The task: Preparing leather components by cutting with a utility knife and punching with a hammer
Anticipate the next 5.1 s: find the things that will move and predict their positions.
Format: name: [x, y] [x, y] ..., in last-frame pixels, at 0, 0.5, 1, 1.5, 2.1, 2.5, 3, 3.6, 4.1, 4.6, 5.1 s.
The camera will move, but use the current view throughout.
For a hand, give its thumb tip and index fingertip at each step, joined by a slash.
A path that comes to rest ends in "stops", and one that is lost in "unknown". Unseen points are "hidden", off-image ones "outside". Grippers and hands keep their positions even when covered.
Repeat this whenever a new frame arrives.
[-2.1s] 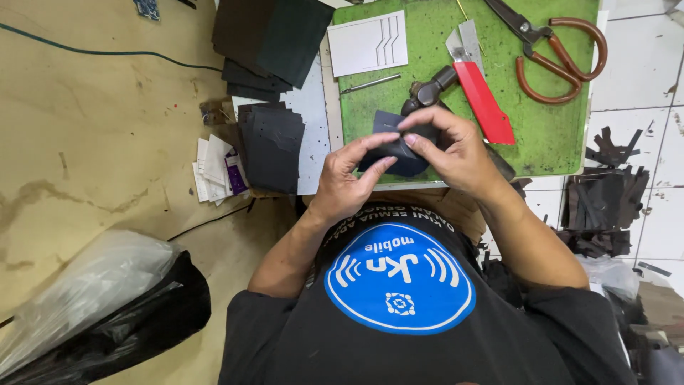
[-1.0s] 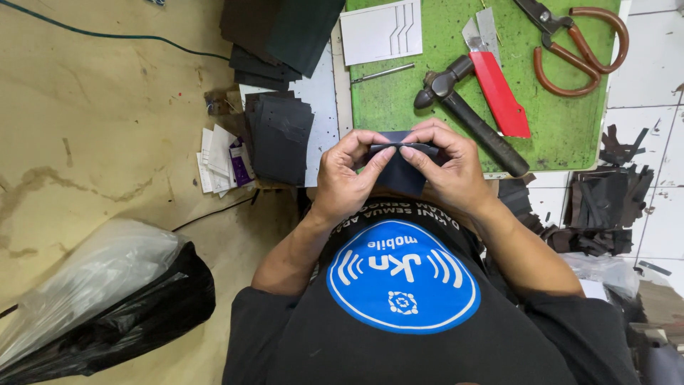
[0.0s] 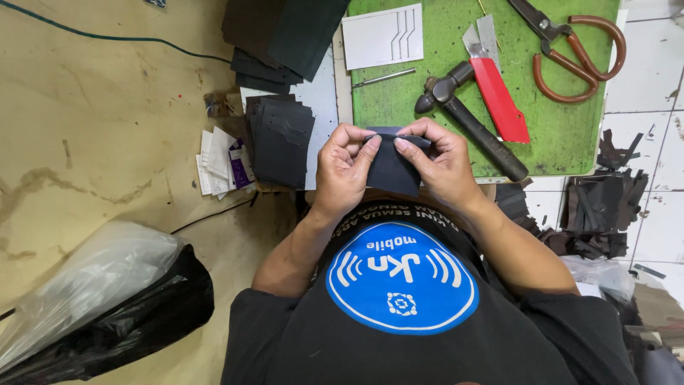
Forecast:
dark leather piece with zigzag slots: [393, 157] [388, 141] [378, 149] [371, 153] [367, 158] [371, 160] [383, 149] [388, 155] stops
large scissors with brown handles: [562, 43] [562, 43] [548, 45] [539, 108] [437, 219] [434, 222] [432, 217] [429, 220] stops
left hand: [376, 139]/[375, 136] [384, 140]/[370, 116] [373, 157]/[372, 130] [367, 148]/[371, 131] [368, 142]/[364, 129] [376, 149]/[375, 135] [376, 137]/[383, 138] [373, 137]/[382, 150] [373, 140]/[377, 155] [377, 139]/[380, 160] [371, 139]/[371, 159]
right hand: [397, 142]/[396, 139] [431, 127]/[444, 86] [541, 80]/[569, 26] [511, 146]/[529, 106] [427, 230]/[421, 203] [424, 234]/[416, 206] [446, 220]/[411, 209] [433, 226]/[408, 213] [426, 228]/[407, 211] [425, 227]/[409, 211] [419, 222]/[407, 208]

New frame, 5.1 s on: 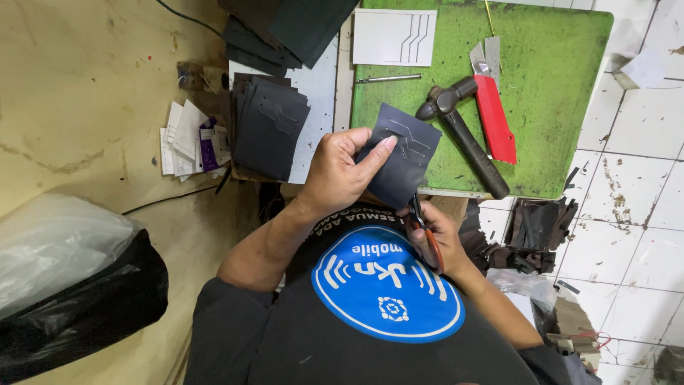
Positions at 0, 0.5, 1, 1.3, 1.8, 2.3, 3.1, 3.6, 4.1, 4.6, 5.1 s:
dark leather piece with zigzag slots: [401, 154] [395, 146] [393, 147] [388, 156] [390, 165] [382, 168] [400, 166] [400, 170] [402, 166] [404, 161] [405, 158]
large scissors with brown handles: [421, 225] [426, 219] [429, 221] [429, 223] [431, 227] [433, 225] [438, 229] [428, 231] [424, 229] stops
left hand: [383, 140]/[379, 161] [394, 128]/[394, 145] [389, 126]/[377, 143] [400, 138]/[383, 154] [402, 144]/[383, 163] [398, 141]/[384, 161] [408, 151]/[406, 154] [407, 148]/[406, 152] [396, 145]/[396, 156] [397, 136]/[397, 147] [397, 129]/[399, 139]
right hand: [416, 230]/[401, 214] [425, 229]/[406, 212] [445, 235]/[406, 217] [445, 236]/[404, 220] [434, 239]/[410, 219] [425, 238]/[407, 216] [422, 242]/[412, 218] [446, 238]/[402, 224] [429, 239]/[403, 219] [420, 235]/[401, 219] [417, 231]/[402, 217]

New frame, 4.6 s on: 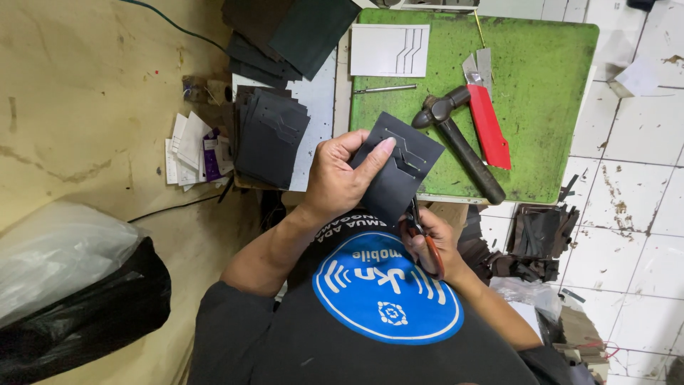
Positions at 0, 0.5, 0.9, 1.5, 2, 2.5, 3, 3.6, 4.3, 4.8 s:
dark leather piece with zigzag slots: [399, 166] [400, 163] [400, 162] [399, 164] [379, 136] [378, 159] [381, 164] [385, 176] [382, 185] [385, 184]
large scissors with brown handles: [420, 231] [420, 228] [420, 226] [420, 227] [428, 219] [424, 225] [428, 228] [434, 237] [431, 241] [429, 235]
left hand: [391, 141]/[392, 152] [392, 135]/[394, 145] [395, 135]/[394, 145] [394, 138]/[396, 148] [377, 118]/[377, 128] [386, 144]/[378, 161] [381, 151]/[380, 164] [395, 157]/[392, 160] [397, 171]/[393, 163] [398, 171]/[403, 153]
right hand: [417, 239]/[399, 223] [415, 234]/[399, 222] [415, 232]/[401, 223] [413, 227]/[402, 223] [425, 231]/[409, 216] [435, 234]/[404, 221] [437, 242]/[409, 226] [428, 248]/[409, 221] [421, 257]/[406, 218] [425, 249]/[404, 213]

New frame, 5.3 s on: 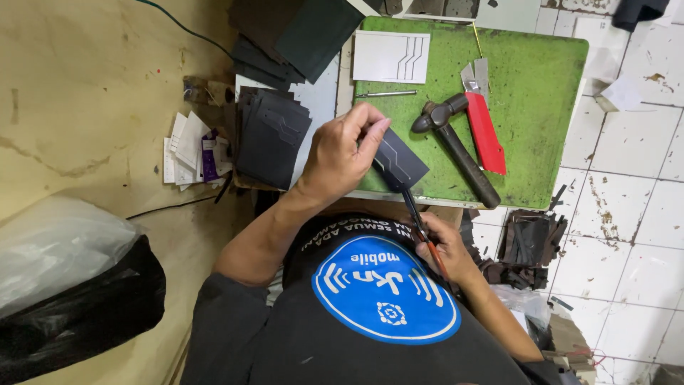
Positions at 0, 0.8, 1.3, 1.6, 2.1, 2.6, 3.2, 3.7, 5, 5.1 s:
dark leather piece with zigzag slots: [393, 158] [400, 170] [403, 174] [405, 175] [406, 176] [405, 177] [405, 177] [374, 145] [387, 175] [387, 175]
left hand: [384, 121]/[381, 130] [399, 154]/[404, 142] [401, 154]/[402, 138] [401, 153]/[402, 138] [404, 154]/[405, 138] [404, 154]/[406, 140] [404, 155]/[406, 141] [376, 125]/[382, 114] [402, 154]/[413, 145] [403, 154]/[413, 145]
right hand: [415, 243]/[403, 219] [428, 242]/[396, 224] [431, 239]/[399, 223] [427, 240]/[398, 223] [426, 243]/[400, 223] [423, 245]/[400, 226] [424, 245]/[400, 225] [441, 242]/[411, 224] [430, 256]/[403, 233] [433, 256]/[402, 233]

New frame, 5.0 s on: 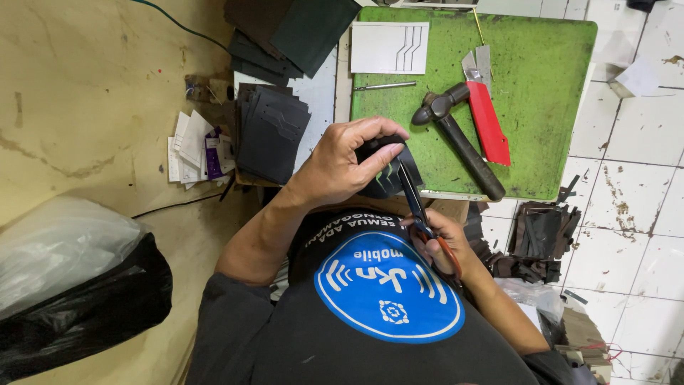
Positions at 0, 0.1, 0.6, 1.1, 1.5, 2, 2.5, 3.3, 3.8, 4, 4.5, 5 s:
dark leather piece with zigzag slots: [387, 167] [387, 167] [384, 168] [391, 161] [400, 176] [387, 181] [356, 165] [264, 114] [264, 142] stops
large scissors with brown handles: [426, 231] [426, 231] [426, 232] [435, 215] [439, 164] [443, 148] [521, 76] [509, 57] [521, 72] stops
plain dark blue-green leather rectangle: [315, 32] [315, 32] [315, 32] [315, 32] [315, 32] [315, 32] [315, 32] [315, 32] [310, 25] [313, 17] [384, 156] [384, 166]
left hand: [400, 144]/[411, 134] [401, 145]/[411, 135] [398, 146]/[409, 136] [391, 140]/[407, 130] [396, 150]/[419, 137] [386, 169]/[403, 137] [346, 146]/[346, 139] [306, 132]/[244, 86] [308, 53]/[269, 5] [294, 37]/[284, 19] [364, 164]/[376, 159] [369, 195]/[369, 171]
right hand: [433, 248]/[406, 226] [436, 249]/[405, 225] [430, 247]/[404, 224] [430, 228]/[417, 207] [412, 170]/[421, 147] [414, 161]/[430, 136] [515, 99]/[522, 65] [504, 89]/[511, 70] [438, 144]/[468, 110] [443, 141]/[455, 115] [447, 135]/[455, 111] [444, 135]/[457, 112]

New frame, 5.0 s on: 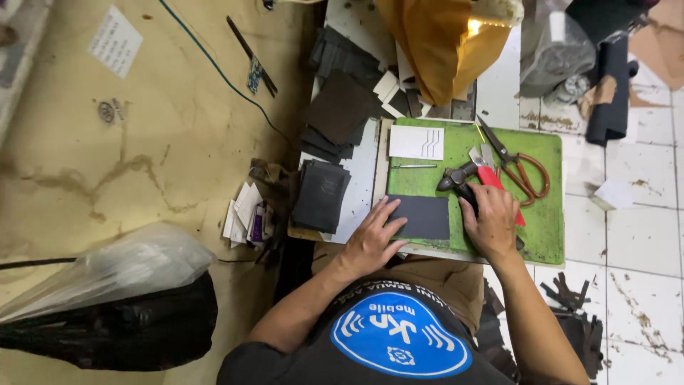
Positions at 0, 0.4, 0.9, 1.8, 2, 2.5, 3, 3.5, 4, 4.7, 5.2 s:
left hand: [405, 240]/[406, 220] [403, 242]/[401, 219] [408, 233]/[404, 207] [410, 210]/[404, 181] [409, 214]/[403, 185] [406, 217]/[401, 187] [407, 216]/[401, 183] [408, 219]/[399, 194] [409, 223]/[398, 196] [408, 224]/[397, 199] [410, 218]/[402, 196]
right hand: [461, 202]/[470, 185] [460, 203]/[469, 187] [445, 217]/[451, 202] [442, 207]/[447, 187] [440, 211]/[444, 193] [443, 212]/[446, 195] [447, 207]/[451, 192] [448, 208]/[452, 194] [459, 199]/[467, 179] [464, 196]/[465, 174] [467, 190]/[477, 173]

